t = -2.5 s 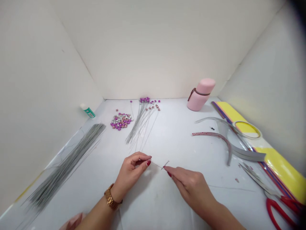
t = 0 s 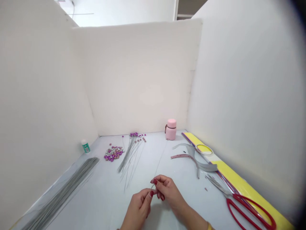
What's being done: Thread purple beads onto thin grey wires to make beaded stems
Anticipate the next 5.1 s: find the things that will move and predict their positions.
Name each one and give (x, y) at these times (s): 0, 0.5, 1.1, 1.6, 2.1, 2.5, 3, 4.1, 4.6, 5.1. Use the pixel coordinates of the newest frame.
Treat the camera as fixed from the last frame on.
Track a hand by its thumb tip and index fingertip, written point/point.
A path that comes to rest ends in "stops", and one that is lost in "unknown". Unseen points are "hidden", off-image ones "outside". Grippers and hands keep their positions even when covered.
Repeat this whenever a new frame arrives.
pale pink metallic bead: hidden (166, 147) (174, 146) (175, 147) (166, 135) (152, 136) (145, 141) stops
thin grey wire: (157, 169) (160, 169) (164, 168) (163, 171) (157, 172) (154, 167) (145, 165) (135, 154) stops
left hand: (154, 190)/(159, 199) (157, 199)/(162, 204) (148, 212)/(154, 219) (145, 212)/(151, 214) (138, 170)/(138, 177) (127, 160)/(125, 158) (128, 164)/(126, 167) (130, 163)/(130, 161) (114, 150)/(112, 146) (122, 147)/(121, 145)
right hand: (154, 179)/(151, 184) (156, 177)/(156, 187) (159, 173)/(161, 181) (160, 173)/(160, 180) (153, 180)/(154, 186) (152, 181)/(153, 187) (143, 168)/(142, 172) (157, 180)/(153, 180) (155, 184)/(155, 189) unknown

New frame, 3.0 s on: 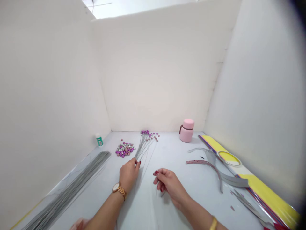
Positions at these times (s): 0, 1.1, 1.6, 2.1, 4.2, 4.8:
thin grey wire: (156, 166) (146, 153) stops
purple bead: hidden hidden hidden hidden (134, 146) (150, 179)
left hand: (138, 162)/(137, 165) (140, 161)/(141, 159) (125, 146)/(123, 142) (133, 144)/(132, 142) (135, 143)/(137, 142) (151, 178)/(156, 174)
right hand: (155, 170)/(154, 174) (170, 186)/(166, 185) (168, 189)/(167, 194) unknown

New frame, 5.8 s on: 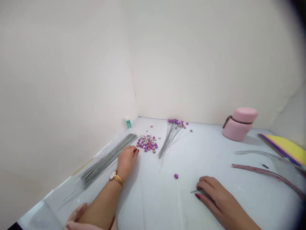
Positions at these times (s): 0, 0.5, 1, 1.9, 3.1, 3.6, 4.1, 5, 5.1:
short metal pin: (196, 191) (195, 189) (194, 198) (192, 194) hidden (188, 191) (192, 194) (198, 185) (199, 185)
purple bead: (176, 176) (176, 176) (184, 185) (186, 191) (189, 202) (185, 190) (183, 188) hidden hidden
left hand: (140, 151)/(142, 154) (179, 178)/(181, 178) (184, 183)/(187, 181) (189, 187)/(191, 189) (191, 195)/(191, 196) (189, 187)/(189, 189) (184, 184)/(186, 186) unknown
right hand: (200, 193)/(198, 191) (200, 188)/(201, 196) (199, 199)/(196, 204) (202, 202)/(192, 205) unknown

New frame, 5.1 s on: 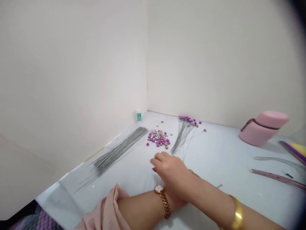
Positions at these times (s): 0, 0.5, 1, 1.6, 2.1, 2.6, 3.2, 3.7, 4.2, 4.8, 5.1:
purple bead: hidden hidden hidden (173, 157) (175, 160) (183, 172) (186, 176) (185, 175) (186, 178) (190, 188) (190, 184)
thin grey wire: hidden hidden (132, 153) (234, 218) (215, 205) (248, 178) (251, 191) (251, 192) (247, 201) (236, 210) (238, 206)
a few thin grey wires: hidden (121, 151) (128, 150) (255, 222) (252, 215) stops
right hand: (158, 164)/(155, 167) (125, 158)/(124, 155) (137, 152)/(135, 153) (264, 227)/outside (204, 189)/(197, 187) (228, 174)/(219, 173) (233, 182)/(224, 180) (231, 183)/(224, 181) (218, 185)/(211, 184) (212, 190)/(206, 188) (208, 186)/(201, 187)

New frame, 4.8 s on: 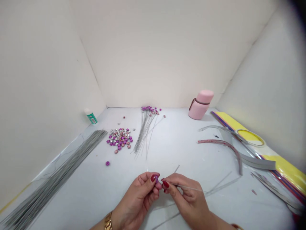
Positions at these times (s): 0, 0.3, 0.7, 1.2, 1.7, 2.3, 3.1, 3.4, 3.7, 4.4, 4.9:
purple bead: (156, 180) (156, 175) (160, 143) (164, 110) stops
thin grey wire: (189, 188) (190, 182) (182, 144) (160, 131) stops
small bunch of grey wires: hidden hidden hidden hidden hidden (67, 166) (68, 162) (68, 155) (117, 171) (156, 208) (153, 209)
left hand: (156, 177)/(157, 177) (156, 175)/(158, 175) (126, 152)/(127, 147) (137, 156)/(137, 149) (122, 155)/(129, 152) (85, 153)/(80, 156) (84, 153)/(80, 153) (73, 146)/(72, 148) (130, 161)/(130, 164) (146, 211)/(152, 194) (98, 181)/(96, 166)
right hand: (168, 184)/(162, 186) (164, 181)/(158, 185) (206, 141)/(200, 144) (180, 156)/(173, 143) (175, 165)/(171, 160) (177, 165)/(169, 163) (175, 167)/(170, 163) (177, 166)/(171, 162) (175, 177)/(169, 164) (172, 204)/(166, 207) (170, 212)/(163, 212)

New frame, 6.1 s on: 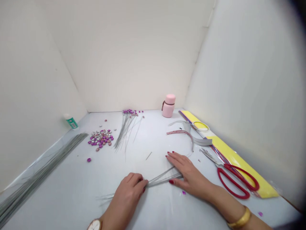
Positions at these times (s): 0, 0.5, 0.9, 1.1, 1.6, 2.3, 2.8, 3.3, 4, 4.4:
short metal pin: (149, 156) (149, 156) (149, 156) (149, 156) hidden hidden (149, 159) (145, 169) (141, 170) (142, 172)
purple bead: (89, 160) (89, 160) (90, 160) (90, 160) (126, 161) (133, 163) (133, 166) (137, 170) stops
left hand: (142, 188)/(150, 185) (109, 179)/(108, 162) (101, 162)/(104, 154) (91, 158)/(95, 156) (125, 155)/(130, 157) (134, 164)/(136, 160) (133, 165)/(136, 161) (139, 169)/(140, 168) (136, 166)/(142, 163) (138, 166)/(141, 167)
right hand: (174, 179)/(168, 159) (168, 177)/(162, 166) (161, 164)/(155, 158) (151, 160)/(145, 156) (149, 158)/(150, 160) (149, 159)/(152, 163) (151, 157)/(149, 161) (145, 168)/(143, 175) (145, 169)/(141, 175) (146, 172)/(143, 178)

